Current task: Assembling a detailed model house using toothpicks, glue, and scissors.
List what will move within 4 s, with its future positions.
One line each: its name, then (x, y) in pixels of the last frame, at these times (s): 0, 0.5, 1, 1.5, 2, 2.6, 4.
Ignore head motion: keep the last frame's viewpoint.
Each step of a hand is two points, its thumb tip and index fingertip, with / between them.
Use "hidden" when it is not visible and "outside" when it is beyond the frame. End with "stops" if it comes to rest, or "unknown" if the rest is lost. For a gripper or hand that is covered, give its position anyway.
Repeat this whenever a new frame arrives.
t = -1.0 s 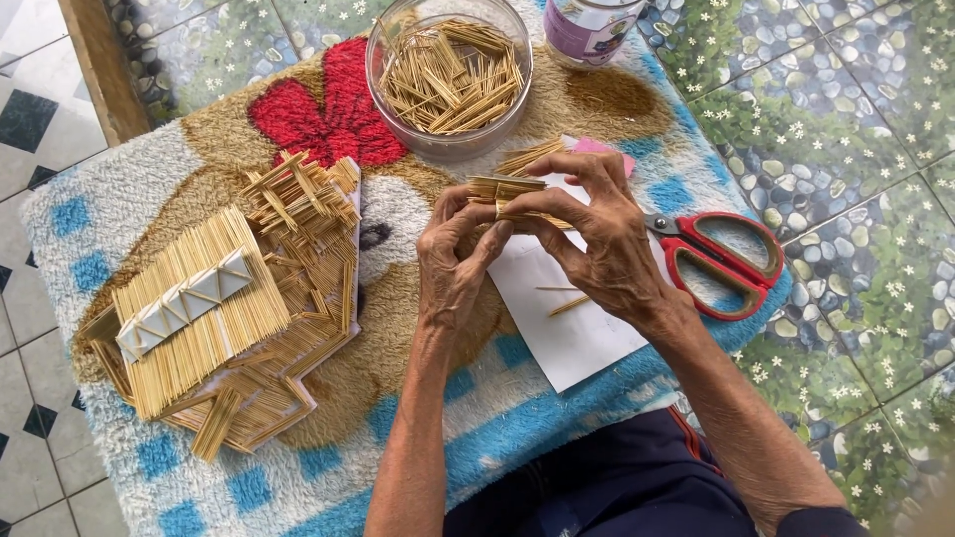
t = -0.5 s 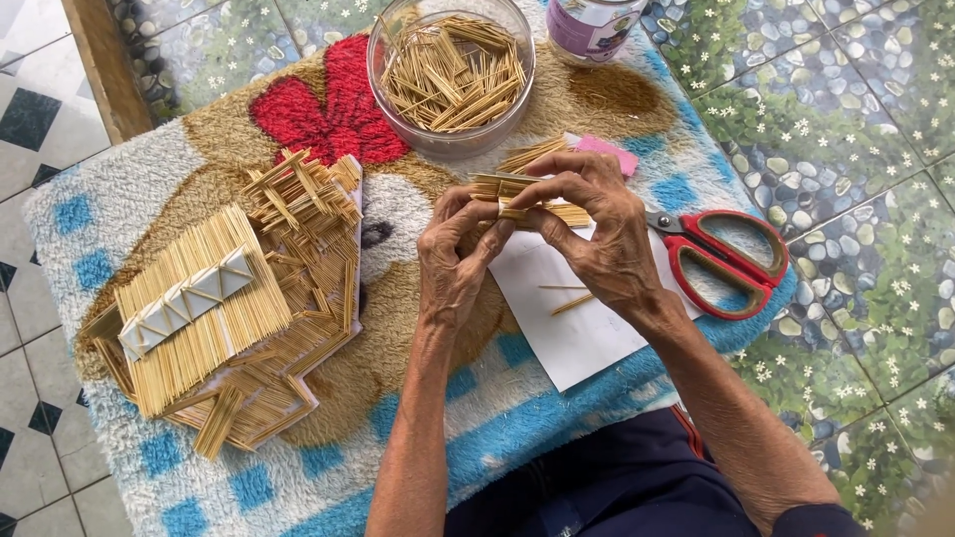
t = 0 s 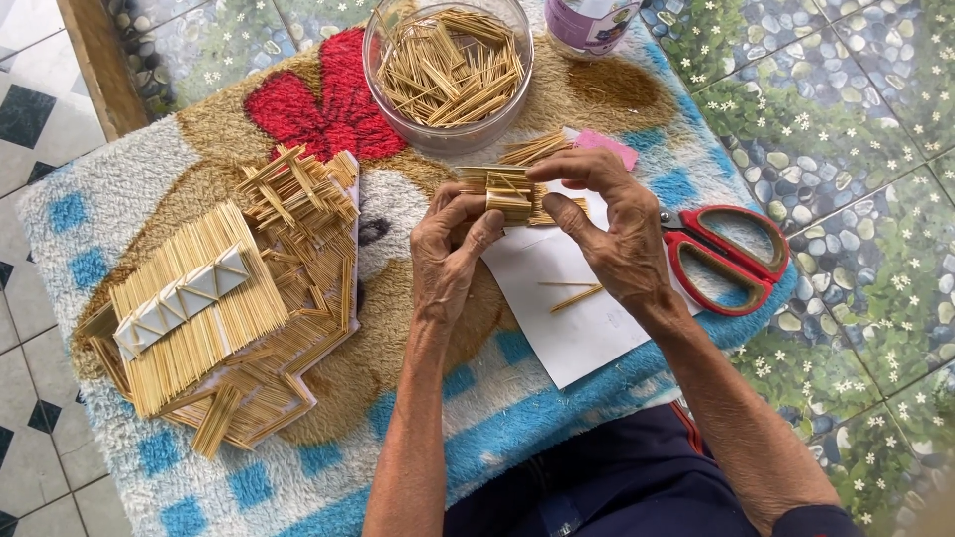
small cylindrical toothpick assembly: (503, 195) (509, 196) (508, 197) (466, 202) (460, 209) (475, 195) (492, 192)
left hand: (500, 211)/(504, 203) (508, 212)/(509, 204) (506, 211)/(508, 206) (429, 208)/(446, 201) (441, 221)/(448, 215) (453, 216)/(459, 200) (478, 201)/(446, 151)
right hand: (539, 196)/(531, 171) (539, 190)/(536, 174) (546, 185)/(544, 171) (515, 218)/(516, 205) (497, 232)/(490, 223) (499, 221)/(498, 214) (507, 212)/(529, 150)

